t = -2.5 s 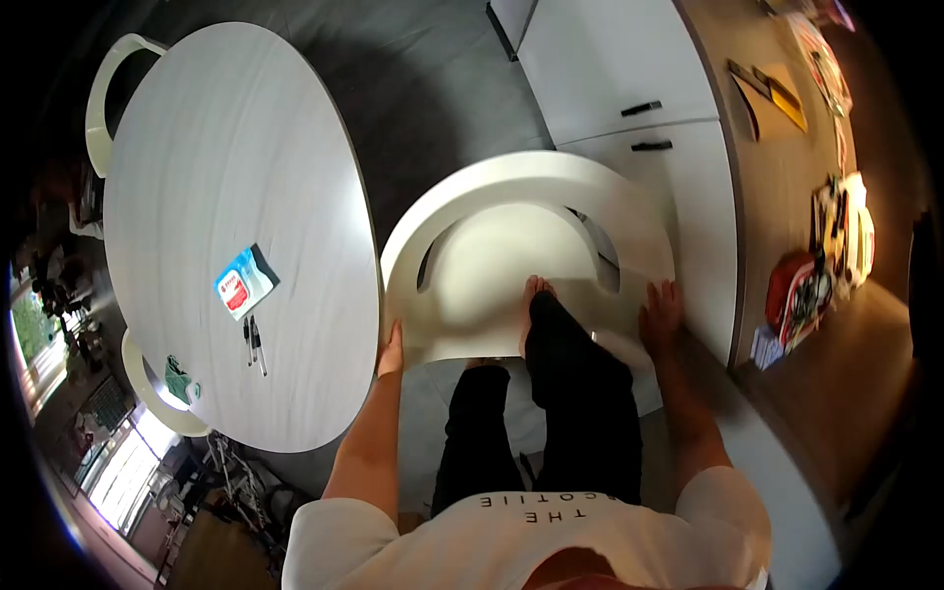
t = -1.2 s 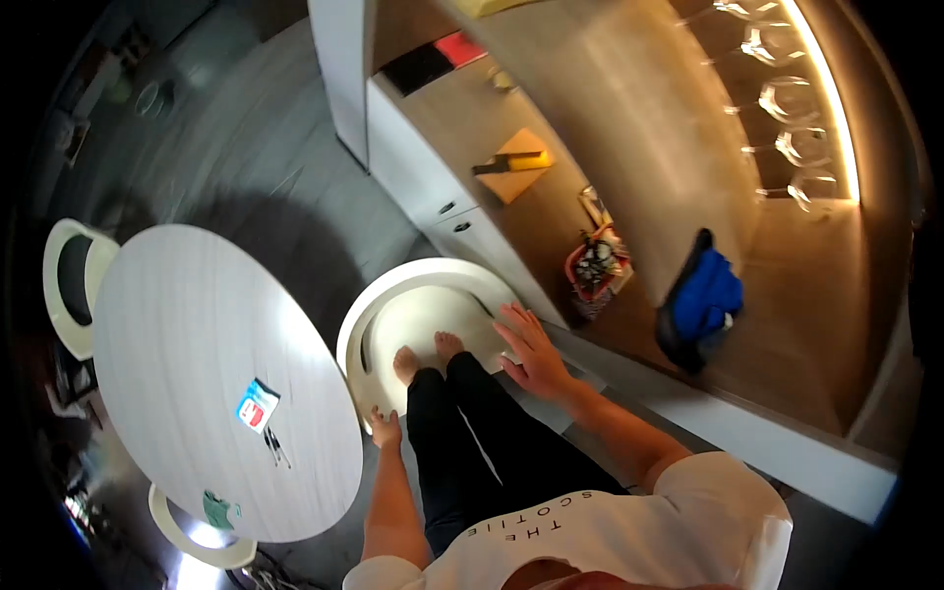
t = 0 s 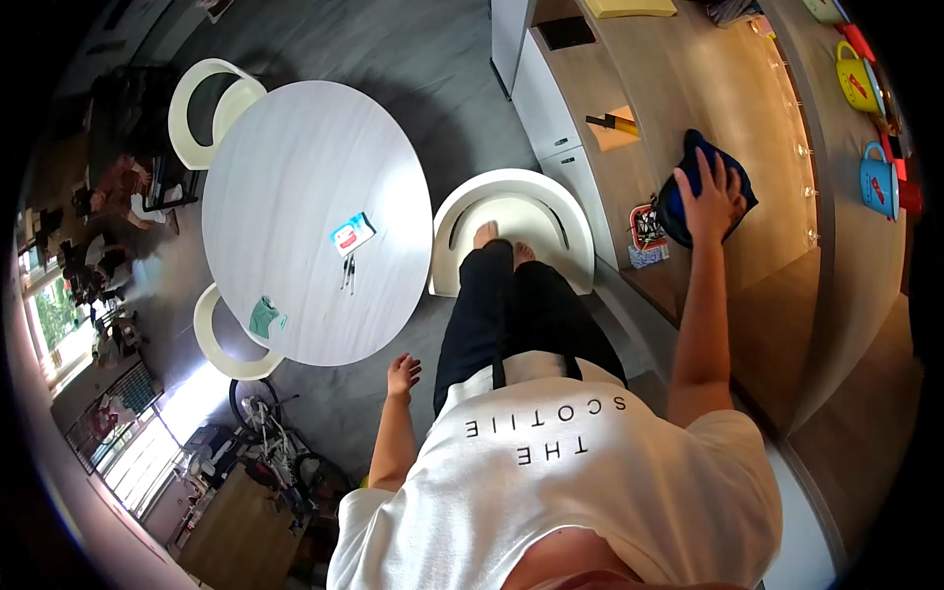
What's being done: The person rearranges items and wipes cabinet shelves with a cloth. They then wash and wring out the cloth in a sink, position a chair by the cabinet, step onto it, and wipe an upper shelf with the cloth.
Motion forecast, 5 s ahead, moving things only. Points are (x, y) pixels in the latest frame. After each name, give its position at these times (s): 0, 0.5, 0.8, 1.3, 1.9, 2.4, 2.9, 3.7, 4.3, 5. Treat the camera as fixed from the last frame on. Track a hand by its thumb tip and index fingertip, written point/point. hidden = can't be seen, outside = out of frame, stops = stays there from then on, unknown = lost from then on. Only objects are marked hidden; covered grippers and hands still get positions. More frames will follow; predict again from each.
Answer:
blue and black cloth: (705, 189) (718, 202) (714, 200) (715, 310) (862, 297) (879, 256) (875, 291) (846, 396) hidden hidden
left hand: (408, 355)/(408, 352) (399, 282)/(399, 278) (405, 271)/(404, 266) (431, 179)/(431, 175) (816, 175)/(835, 164) (847, 207)/(857, 201) (853, 218)/(850, 196) (861, 379)/(878, 386) unknown
right hand: (682, 173)/(707, 150) (710, 180)/(732, 168) (710, 181)/(732, 169) (722, 336)/(748, 314) (882, 266)/(887, 269) (905, 238)/(912, 244) (908, 248)/(914, 262) (860, 456)/(879, 441) unknown

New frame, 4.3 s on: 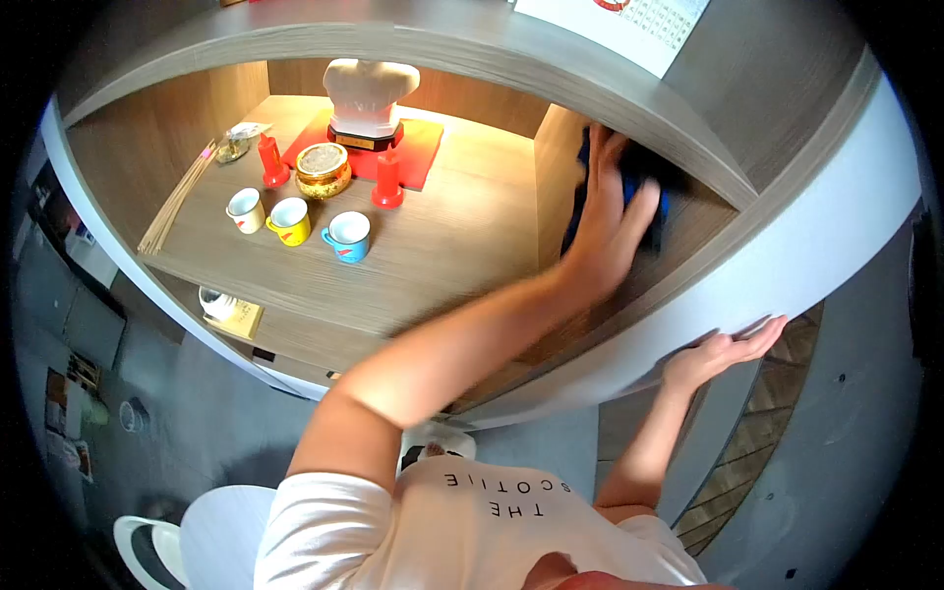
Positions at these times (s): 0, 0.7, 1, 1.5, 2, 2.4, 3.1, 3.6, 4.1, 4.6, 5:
blue and black cloth: (625, 199) (658, 229) (565, 295) (623, 170) hidden hidden (593, 251) (556, 189) (533, 244) (498, 324) (482, 283)
left hand: (640, 193)/(618, 145) (702, 286)/(660, 177) (611, 344)/(578, 272) (675, 166)/(645, 122) (581, 95)/(560, 87) (580, 82)/(564, 80) (585, 280)/(593, 277) (568, 118)/(561, 118) (549, 130)/(544, 129) (533, 357)/(533, 315) (526, 305)/(525, 268)
right hand: (724, 342)/(779, 324) (729, 332)/(771, 314) (728, 328)/(768, 312) (732, 333)/(769, 313) (728, 345)/(761, 322) (719, 336)/(749, 317) (737, 345)/(760, 313) stops

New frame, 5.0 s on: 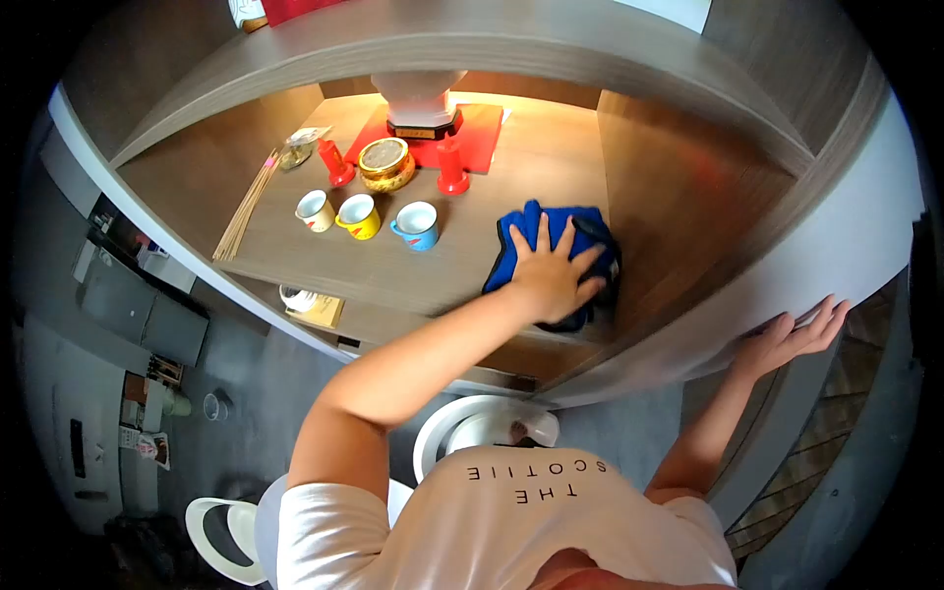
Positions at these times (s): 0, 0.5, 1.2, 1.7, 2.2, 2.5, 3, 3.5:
blue and black cloth: (553, 263) (555, 250) (557, 233) (541, 266) (446, 305) (549, 305) (552, 186) (540, 109)
left hand: (598, 283)/(595, 245) (587, 140)/(574, 126) (594, 248)/(596, 217) (385, 320)/(379, 303) (397, 339)/(398, 326) (385, 346)/(388, 335) (351, 383)/(353, 375) (340, 445)/(341, 439)
right hand: (797, 315)/(833, 292) (789, 324)/(836, 301) (788, 315)/(836, 299) (497, 255)/(524, 210) (432, 349)/(414, 319) (514, 317)/(519, 285) (516, 172)/(530, 157) (510, 113)/(515, 99)

